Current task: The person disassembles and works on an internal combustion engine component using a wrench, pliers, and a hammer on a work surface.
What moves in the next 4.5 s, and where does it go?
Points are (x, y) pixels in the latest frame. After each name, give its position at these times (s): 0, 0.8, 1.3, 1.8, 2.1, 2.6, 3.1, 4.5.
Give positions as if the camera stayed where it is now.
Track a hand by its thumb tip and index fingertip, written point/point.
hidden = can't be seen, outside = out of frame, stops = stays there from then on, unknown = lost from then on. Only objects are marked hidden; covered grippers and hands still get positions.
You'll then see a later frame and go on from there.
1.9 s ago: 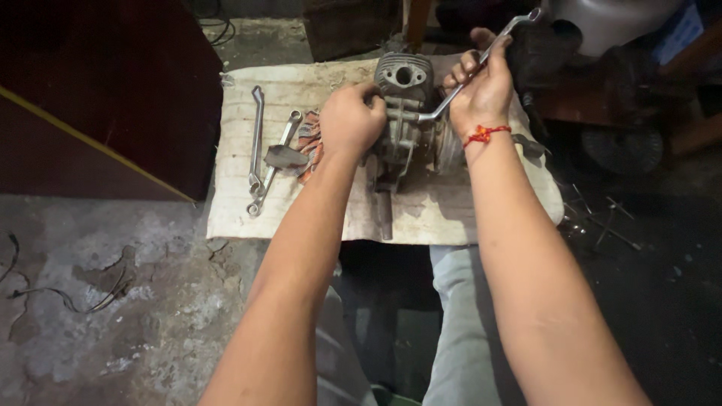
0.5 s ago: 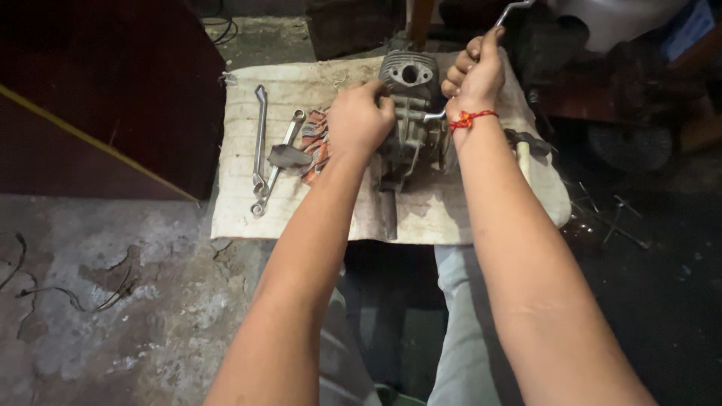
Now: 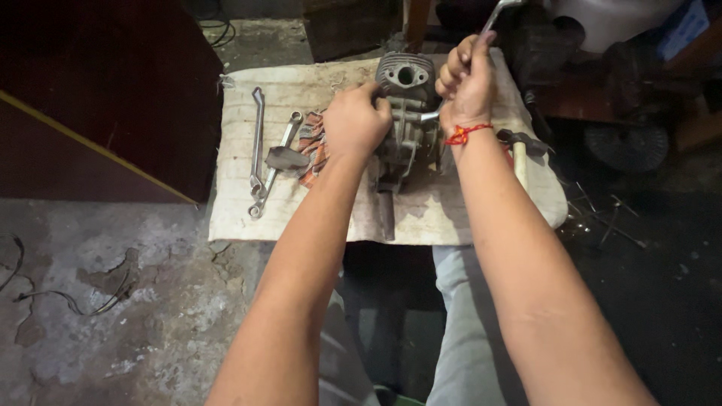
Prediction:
long silver offset ring wrench: (469, 63) (480, 74) (479, 77) (473, 79) (470, 82) (465, 84) (466, 93) (471, 81)
left hand: (382, 98)/(379, 91) (381, 99)/(379, 92) (381, 98)/(378, 91) (381, 98)/(377, 90) (412, 97)/(376, 92) (413, 100)/(381, 95) (410, 100)/(379, 100) (427, 99)/(419, 63)
right hand: (496, 31)/(467, 59) (496, 50)/(477, 89) (481, 53)/(475, 91) (463, 56)/(462, 94) (458, 61)/(448, 93) (437, 47)/(444, 55) (478, 85)/(482, 93) (451, 9)/(464, 26)

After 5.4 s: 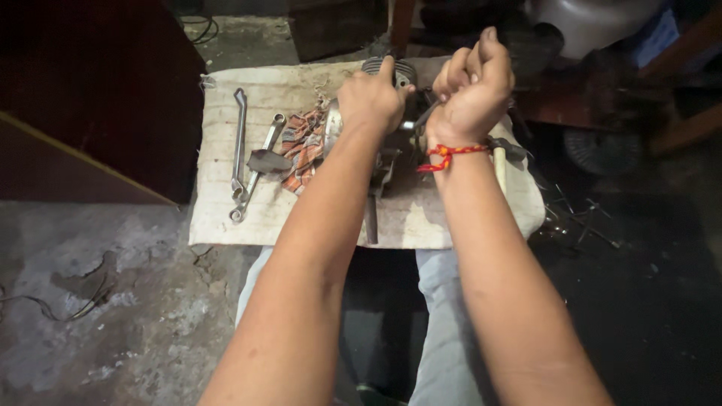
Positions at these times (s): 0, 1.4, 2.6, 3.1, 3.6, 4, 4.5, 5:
long silver offset ring wrench: (443, 97) (416, 80) (435, 94) (408, 165) (410, 161) (408, 162) (405, 165) (404, 172)
small grey finned engine: (382, 133) (379, 126) (378, 118) (383, 120) (388, 124) (383, 126) (376, 132) (376, 129)
left hand: (414, 86)/(387, 60) (394, 79)/(376, 55) (405, 65)/(384, 56) (405, 61)/(384, 51) (404, 98)/(393, 48) (371, 108)/(393, 80) (396, 123)/(393, 111) (388, 126)/(392, 111)
right hand: (498, 30)/(483, 81) (424, 10)/(427, 52) (472, 47)/(465, 90) (392, 235)/(393, 237) (400, 196)/(414, 184) (401, 199)/(402, 195) (388, 204)/(388, 209) (388, 211)/(385, 214)

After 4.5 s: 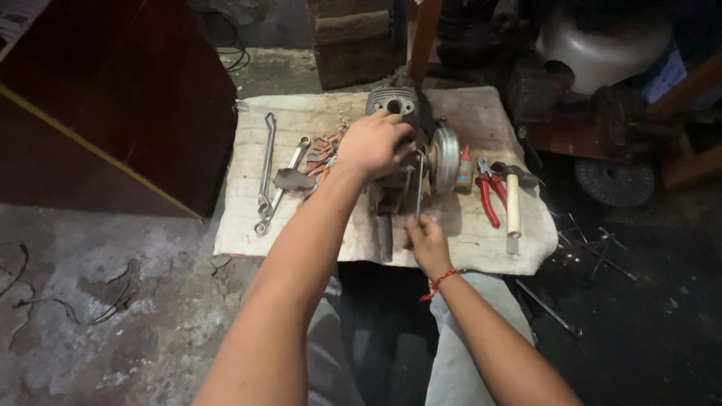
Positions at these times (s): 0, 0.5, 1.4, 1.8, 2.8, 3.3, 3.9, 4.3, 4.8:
long silver offset ring wrench: (420, 187) (419, 194) (436, 82) (428, 99) hidden hidden hidden hidden hidden
left hand: (413, 148)/(410, 136) (405, 150)/(409, 137) (405, 156)/(407, 135) (409, 158)/(406, 140) (385, 131)/(386, 126) (383, 132)/(385, 127) (374, 122)/(378, 116) stops
right hand: (403, 224)/(402, 229) (403, 230)/(400, 233) (430, 70)/(428, 66) (424, 97)/(425, 93) (410, 149)/(408, 139) stops

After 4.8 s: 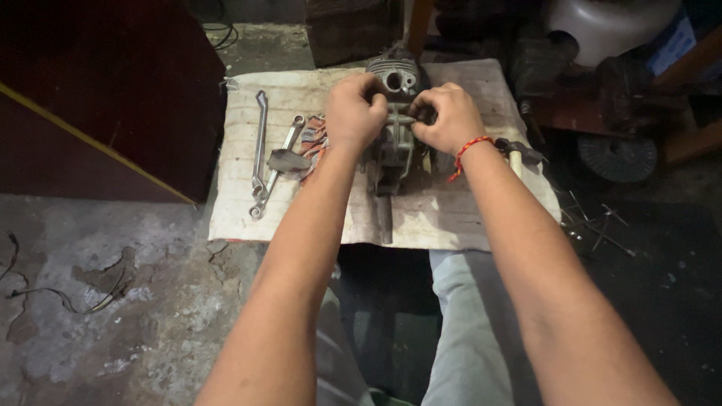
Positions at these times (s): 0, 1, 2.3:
left hand: (378, 96)/(381, 91) (380, 95)/(380, 89) (385, 121)/(379, 114)

